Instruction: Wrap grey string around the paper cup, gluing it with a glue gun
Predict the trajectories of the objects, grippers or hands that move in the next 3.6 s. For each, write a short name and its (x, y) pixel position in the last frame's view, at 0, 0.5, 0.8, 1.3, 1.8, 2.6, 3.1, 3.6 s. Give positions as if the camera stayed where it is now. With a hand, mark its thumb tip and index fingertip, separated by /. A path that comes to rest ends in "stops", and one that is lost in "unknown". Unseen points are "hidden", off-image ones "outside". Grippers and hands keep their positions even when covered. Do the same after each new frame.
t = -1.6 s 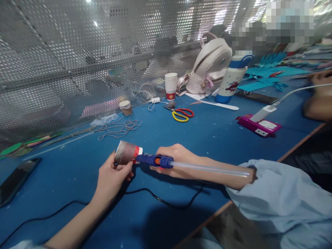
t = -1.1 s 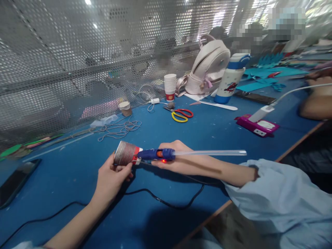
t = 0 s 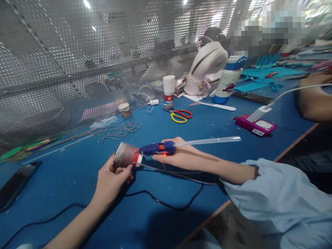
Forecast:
blue glue gun: (158, 148) (163, 132) (160, 138) stops
grey string: (156, 169) (156, 169) (156, 169) (156, 169) (135, 158) (137, 159) stops
left hand: (135, 163)/(127, 160) (135, 165)/(128, 162) (136, 164)/(128, 161) (134, 163)/(127, 161) (131, 161)/(125, 159) (138, 167)/(132, 165) stops
right hand: (154, 157)/(160, 158) (157, 138)/(162, 145) (156, 144)/(165, 148) (146, 165)/(146, 154) (136, 158)/(136, 161) (140, 156)/(140, 159) (141, 157)/(141, 160) (142, 156)/(142, 160)

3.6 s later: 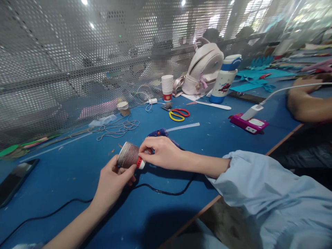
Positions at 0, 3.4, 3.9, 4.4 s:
string-wrapped red paper cup: (130, 156) (111, 157) (117, 153) (120, 146)
left hand: (138, 163)/(132, 162) (103, 156)/(109, 159) (114, 160)/(119, 163) (111, 151)/(117, 145)

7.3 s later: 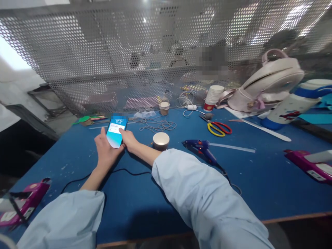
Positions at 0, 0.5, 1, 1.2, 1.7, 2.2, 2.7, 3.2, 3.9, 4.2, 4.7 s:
black smartphone: (116, 131) (116, 131) (117, 136) (116, 134) (115, 134) (112, 133) (113, 137) (113, 137) (116, 136) stops
left hand: (124, 144)/(101, 128) (125, 144)/(102, 128) (111, 139)/(117, 136) (110, 138)/(114, 134) (109, 136)/(112, 135) (105, 134)/(108, 132) (107, 139)/(112, 135) (106, 139)/(111, 136) (109, 137)/(111, 139) stops

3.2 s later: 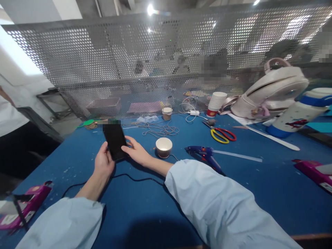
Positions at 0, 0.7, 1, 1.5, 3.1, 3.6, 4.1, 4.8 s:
black smartphone: (116, 141) (119, 140) (120, 141) (120, 141) hidden (88, 149) stops
right hand: (121, 147)/(122, 136) (122, 159)/(124, 148) (123, 135)/(125, 146) (128, 134)/(124, 142) (194, 186)/(182, 173) (196, 180)/(184, 171) (202, 183)/(189, 172) (233, 176)/(241, 182)

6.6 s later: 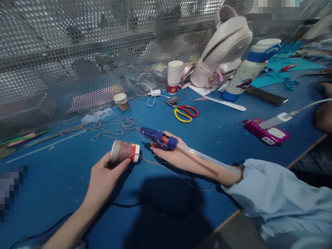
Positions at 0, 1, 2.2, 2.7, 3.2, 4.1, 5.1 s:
blue glue gun: (160, 139) (155, 154) (160, 163) (161, 162) (162, 162) (163, 163) (165, 155)
grey string: (158, 165) (145, 162) (148, 169) stops
left hand: (130, 157)/(125, 152) (142, 153)/(138, 147) (134, 159)/(127, 149) (133, 160)/(129, 151) (132, 162)/(130, 154) stops
right hand: (155, 149)/(155, 144) (147, 166)/(148, 158) (163, 170)/(161, 167) (164, 169)/(163, 167) (164, 169)/(165, 168) (164, 170)/(166, 171) (163, 162)/(170, 164)

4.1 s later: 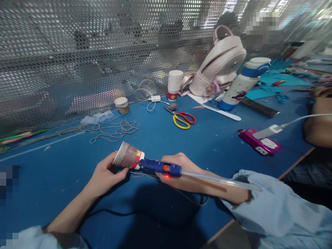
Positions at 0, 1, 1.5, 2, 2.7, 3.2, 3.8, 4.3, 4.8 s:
string-wrapped red paper cup: (129, 156) (129, 157) (129, 157) (129, 158) (125, 152) (125, 153) (128, 154) (133, 162) (132, 163)
blue glue gun: (161, 168) (163, 160) (161, 167) (165, 154) (161, 138) stops
grey string: (145, 174) (145, 174) (145, 174) (145, 174) (145, 174) (145, 174) (140, 159) stops
left hand: (129, 167)/(128, 157) (129, 168)/(128, 158) (129, 167)/(129, 157) (128, 169)/(128, 159) (122, 152)/(125, 146) (130, 160)/(124, 150) (132, 164)/(131, 159) (136, 170)/(135, 158) (138, 169)/(134, 158)
right hand: (161, 175)/(163, 177) (160, 167)/(167, 169) (160, 174)/(167, 176) (161, 164)/(171, 166) (159, 144)/(164, 143) (136, 171)/(139, 155) (140, 161)/(142, 165) (143, 158)/(142, 161) (141, 161)/(141, 164)

